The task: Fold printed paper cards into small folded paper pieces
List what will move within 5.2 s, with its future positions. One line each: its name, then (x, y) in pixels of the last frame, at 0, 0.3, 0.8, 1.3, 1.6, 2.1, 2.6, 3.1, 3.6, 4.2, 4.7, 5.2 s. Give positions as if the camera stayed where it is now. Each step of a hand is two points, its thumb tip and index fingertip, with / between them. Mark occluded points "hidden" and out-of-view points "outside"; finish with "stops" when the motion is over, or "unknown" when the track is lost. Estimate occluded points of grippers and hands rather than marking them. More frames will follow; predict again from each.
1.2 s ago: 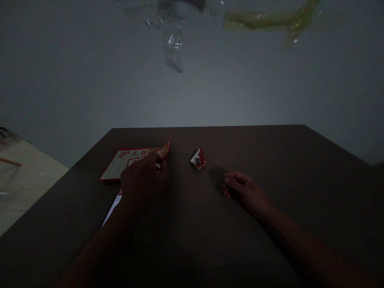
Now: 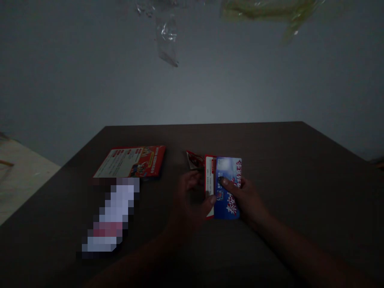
left hand: (211, 196)/(198, 174) (218, 197)/(214, 183) (214, 197)/(214, 189) (208, 189)/(210, 189) (208, 189)/(210, 189) (208, 189)/(210, 192) (208, 189)/(210, 191) (208, 189)/(210, 194) stops
right hand: (223, 180)/(221, 179) (215, 188)/(218, 180) (222, 187)/(224, 177) (219, 189)/(223, 177) stops

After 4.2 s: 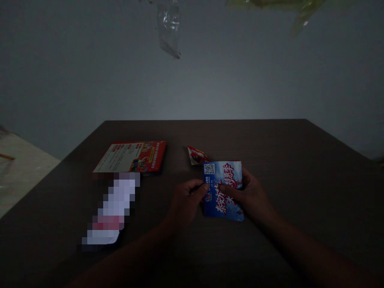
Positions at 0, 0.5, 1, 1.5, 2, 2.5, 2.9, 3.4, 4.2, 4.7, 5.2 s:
red and blue printed flyer: (223, 190) (223, 190) (223, 190) (223, 190) (223, 190) (223, 190) (222, 189) (218, 185) (214, 184) (216, 188) (217, 190)
left hand: (209, 185)/(211, 190) (209, 185)/(211, 190) (209, 184)/(211, 190) (209, 185)/(212, 189) (209, 185)/(210, 191) (209, 185)/(211, 189) (209, 185)/(210, 189) (205, 181)/(205, 186) (200, 178)/(201, 182) (200, 178)/(200, 184) (202, 182)/(201, 189)
right hand: (220, 186)/(225, 176) (220, 185)/(226, 176) (220, 185)/(226, 175) (220, 186)/(226, 175) (220, 185)/(226, 176) (220, 186)/(225, 176) (220, 186)/(225, 175) (224, 184)/(229, 169) (229, 181)/(228, 174) (229, 182)/(232, 181) (230, 185)/(229, 174)

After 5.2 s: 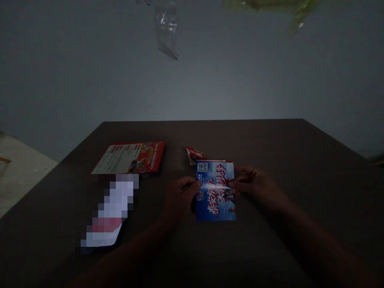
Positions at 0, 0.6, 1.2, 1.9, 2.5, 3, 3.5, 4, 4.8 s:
red and blue printed flyer: (215, 190) (221, 199) stops
left hand: (201, 182)/(200, 190) (205, 192)/(205, 197) (205, 190)/(203, 195) stops
right hand: (229, 185)/(228, 174) (232, 193)/(232, 177) (234, 192)/(232, 186) (235, 202)/(232, 186) (243, 223)/(230, 186) (234, 200)/(232, 195) (237, 202)/(231, 185) (239, 222)/(231, 173) (236, 192)/(233, 189)

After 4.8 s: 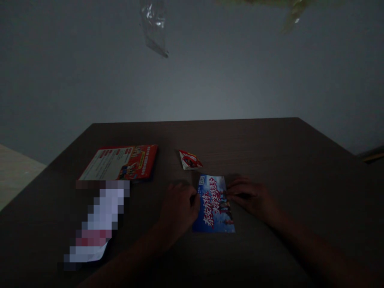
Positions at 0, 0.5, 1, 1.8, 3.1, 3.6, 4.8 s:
red and blue printed flyer: (213, 203) (214, 203) (215, 201) (219, 193) (214, 192) stops
left hand: (197, 195)/(196, 201) (197, 195)/(196, 200) (198, 194)/(197, 200) (202, 191)/(202, 193) (200, 201)/(209, 193) (213, 216)/(220, 208) (195, 218)/(195, 218)
right hand: (229, 198)/(226, 195) (233, 214)/(225, 184) (237, 237)/(222, 176) (232, 192)/(230, 191) (225, 211)/(216, 204) (226, 200)/(219, 194) (222, 204)/(221, 200)

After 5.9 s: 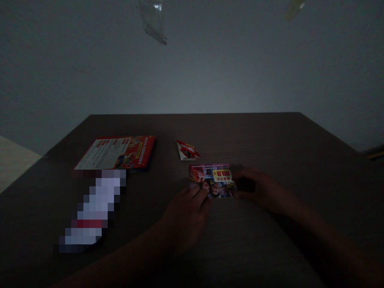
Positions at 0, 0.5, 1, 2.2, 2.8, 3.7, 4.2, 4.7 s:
left hand: (207, 211)/(211, 204) (209, 212)/(212, 203) (217, 217)/(209, 187) (210, 208)/(210, 200) (201, 203)/(204, 196) (199, 194)/(201, 174) (198, 190)/(195, 171) (208, 202)/(205, 188)
right hand: (237, 192)/(234, 182) (240, 181)/(230, 170) (233, 185)/(223, 178) (231, 194)/(222, 188) (232, 196)/(229, 195) (229, 189)/(227, 183) (226, 182)/(224, 171) (226, 178)/(222, 168)

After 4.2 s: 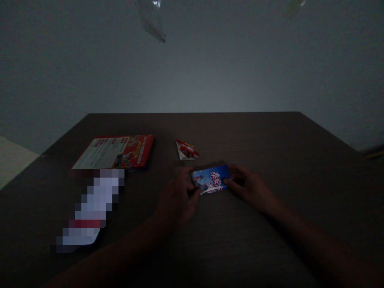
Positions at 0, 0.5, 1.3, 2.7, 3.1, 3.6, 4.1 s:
red and blue printed flyer: (211, 179) (212, 184) (230, 198) (229, 206) (228, 206) (227, 205) (224, 203)
left hand: (197, 189)/(194, 170) (207, 202)/(205, 188) (214, 198)/(213, 193) (214, 195)/(215, 197) (211, 192)/(212, 200) (211, 195)/(210, 202) (210, 194)/(209, 204)
right hand: (226, 182)/(224, 171) (225, 178)/(222, 168) (229, 187)/(228, 192) (227, 184)/(225, 191) (231, 183)/(228, 184) stops

